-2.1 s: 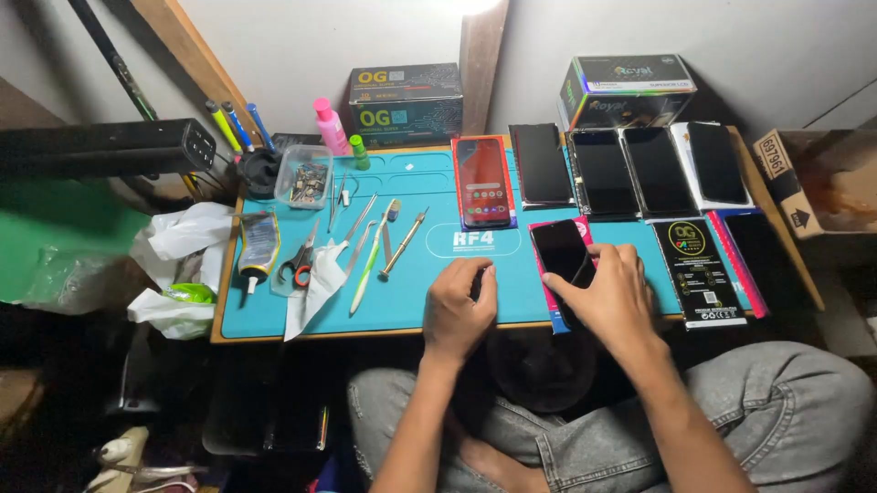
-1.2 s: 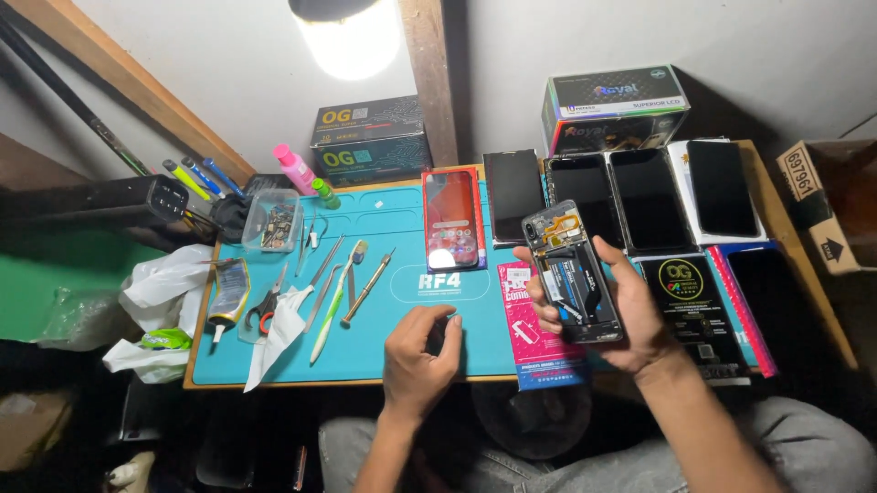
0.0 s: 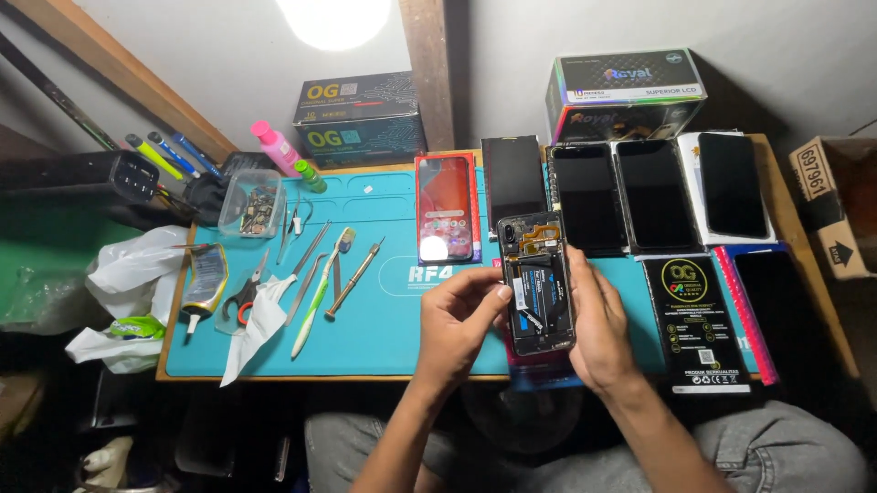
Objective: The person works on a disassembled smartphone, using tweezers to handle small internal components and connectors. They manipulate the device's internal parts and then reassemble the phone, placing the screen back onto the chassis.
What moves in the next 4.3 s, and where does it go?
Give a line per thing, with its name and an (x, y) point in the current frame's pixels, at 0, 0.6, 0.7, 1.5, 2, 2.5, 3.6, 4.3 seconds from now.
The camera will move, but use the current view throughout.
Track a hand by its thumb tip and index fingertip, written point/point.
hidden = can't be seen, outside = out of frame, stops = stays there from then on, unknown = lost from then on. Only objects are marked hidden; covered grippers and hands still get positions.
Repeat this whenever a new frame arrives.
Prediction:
black smartphone with exposed internals: (537, 283) (516, 293) (512, 298) (519, 298) (520, 301) (514, 306) stops
left hand: (509, 290)/(507, 271) (497, 293)/(496, 274) (495, 294)/(494, 278) (502, 300)/(498, 275) (506, 302)/(501, 274) (506, 294)/(500, 291) (505, 294)/(499, 301) (504, 292)/(497, 300)
right hand: (576, 256)/(552, 241) (515, 286)/(523, 237) (518, 286)/(516, 241) (535, 282)/(543, 249) (536, 284)/(539, 249) (525, 296)/(534, 259) (528, 286)/(534, 261) (527, 288)/(534, 261)

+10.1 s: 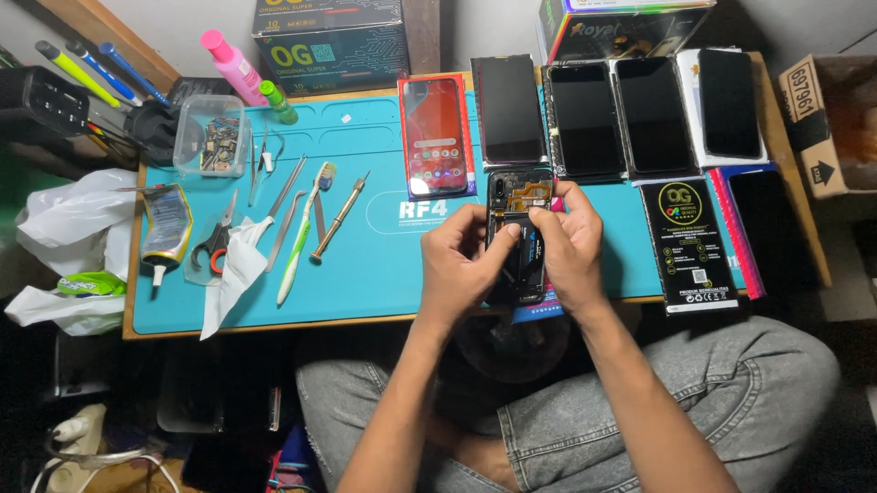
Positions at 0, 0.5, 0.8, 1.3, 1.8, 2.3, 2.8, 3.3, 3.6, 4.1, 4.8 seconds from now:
left hand: (514, 226)/(506, 229) (507, 216)/(496, 205) (507, 219)/(488, 202) (508, 216)/(485, 199) (505, 214)/(484, 201) (506, 215)/(492, 197) (507, 222)/(497, 189) (510, 225)/(494, 171) (505, 219)/(486, 171) (519, 249)/(489, 204) (512, 252)/(488, 215)
right hand: (534, 208)/(532, 190) (522, 224)/(521, 202) (519, 226)/(516, 201) (518, 229)/(515, 200) (517, 229)/(514, 202) (519, 223)/(515, 204) (523, 217)/(519, 201) (525, 216)/(520, 201) (525, 212)/(520, 197) (526, 206)/(523, 189) (508, 225)/(520, 181)

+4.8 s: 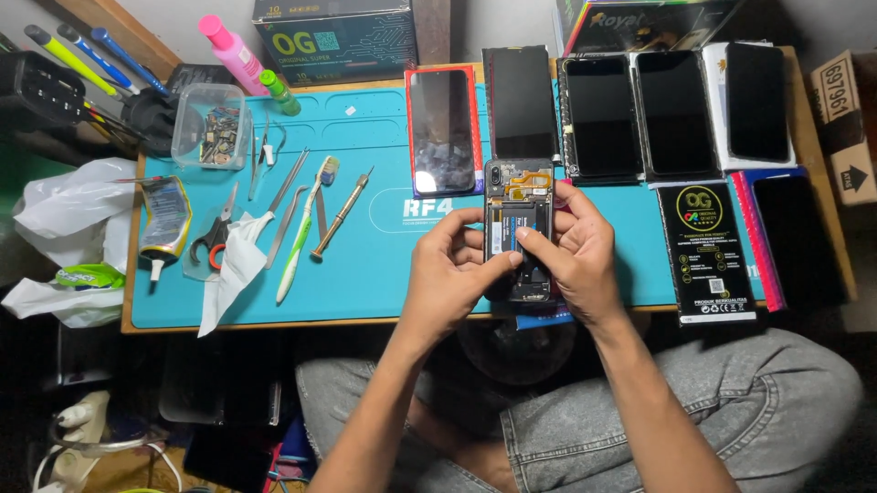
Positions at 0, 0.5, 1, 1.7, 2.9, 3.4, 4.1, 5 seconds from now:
left hand: (520, 257)/(496, 216) (515, 251)/(492, 214) (498, 263)/(496, 233) (504, 266)/(502, 243) (507, 270)/(508, 244) (505, 221)/(490, 188) (514, 209)/(505, 168) (486, 214)/(490, 179)
right hand: (517, 229)/(531, 183) (514, 225)/(531, 181) (523, 219)/(539, 177) (551, 202)/(551, 177) (549, 200)/(546, 190) (517, 222)/(535, 170) (511, 229)/(525, 174) (515, 225)/(528, 174)

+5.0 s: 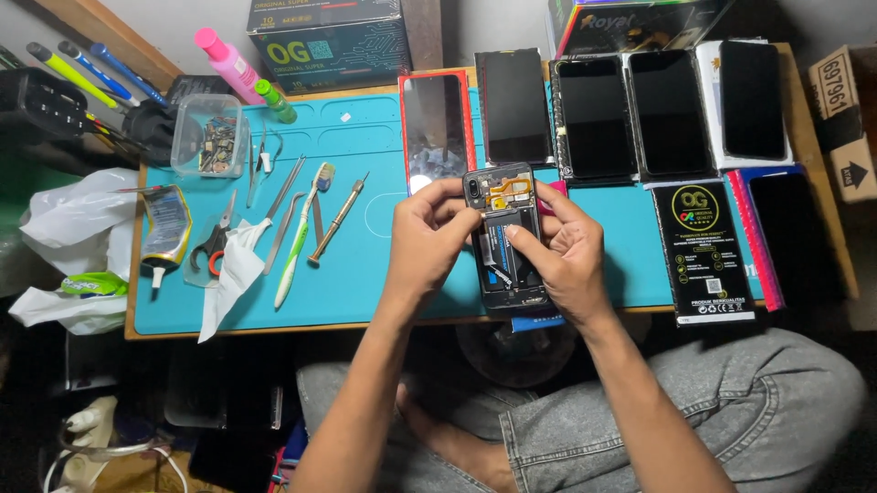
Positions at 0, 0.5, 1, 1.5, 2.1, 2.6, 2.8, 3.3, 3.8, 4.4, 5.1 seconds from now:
black smartphone with exposed internals: (508, 240) (505, 239) (507, 237) (518, 226) (521, 219) (486, 230) (463, 243) (450, 264) (456, 266) (481, 264) (476, 241)
gold precision screwdriver: (337, 220) (337, 220) (337, 220) (337, 220) (337, 220) (337, 220) (337, 220) (337, 220) (336, 213) (356, 238) (297, 268)
left hand: (477, 218)/(481, 182) (483, 214)/(486, 191) (484, 208)/(488, 186) (501, 239)/(516, 203) (506, 340)/(499, 310) (387, 339)/(382, 342) (260, 234)/(265, 225) (278, 193)/(272, 189) (331, 204)/(319, 198) (360, 224)/(370, 211) (287, 174)/(282, 172)
right hand: (506, 228)/(519, 178) (506, 228)/(519, 178) (509, 225)/(521, 180) (535, 213)/(528, 182) (536, 211)/(533, 165) (524, 225)/(520, 174) (512, 228)/(504, 183) (494, 249)/(490, 196) (497, 254)/(494, 200) (517, 264)/(498, 189) (533, 231)/(525, 173)

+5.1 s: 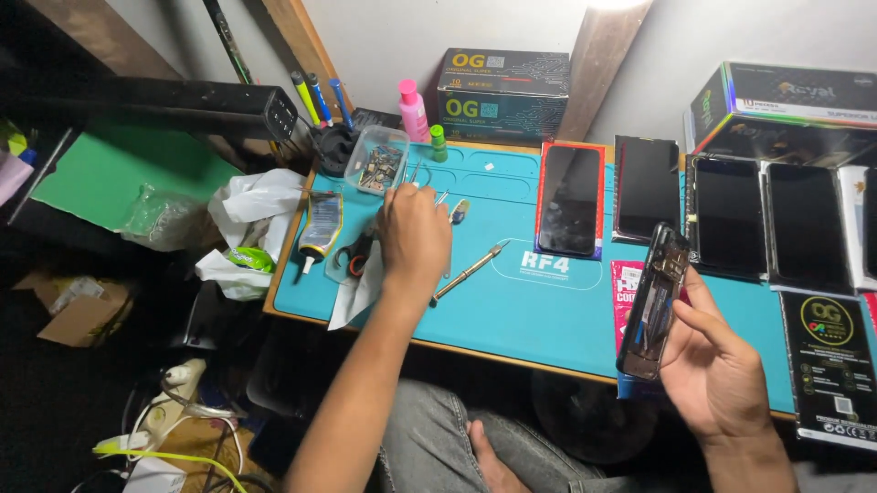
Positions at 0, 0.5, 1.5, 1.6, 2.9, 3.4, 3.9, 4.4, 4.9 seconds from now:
black smartphone with exposed internals: (652, 301) (645, 294) (662, 325) (662, 325) (662, 325) (662, 325) (662, 325) (711, 327) (671, 331)
straight metal tweezers: (436, 204) (546, 253) (637, 301) (637, 300) (622, 300) (613, 317) (612, 312) (571, 296) (571, 307)
left hand: (438, 205)/(433, 202) (511, 211)/(513, 215) (602, 288)/(610, 286) (604, 287)/(610, 285) (576, 286)/(584, 277) (572, 301)/(579, 306) (577, 300)/(587, 299) (516, 275)/(519, 278) (517, 286)/(519, 286)
right hand: (680, 305)/(671, 250) (685, 293)/(644, 262) (667, 315)/(661, 349) (667, 314)/(666, 351) (656, 313)/(653, 337) (644, 324)/(654, 362) (647, 316)/(629, 354) (706, 320)/(729, 273) (664, 328)/(693, 287)

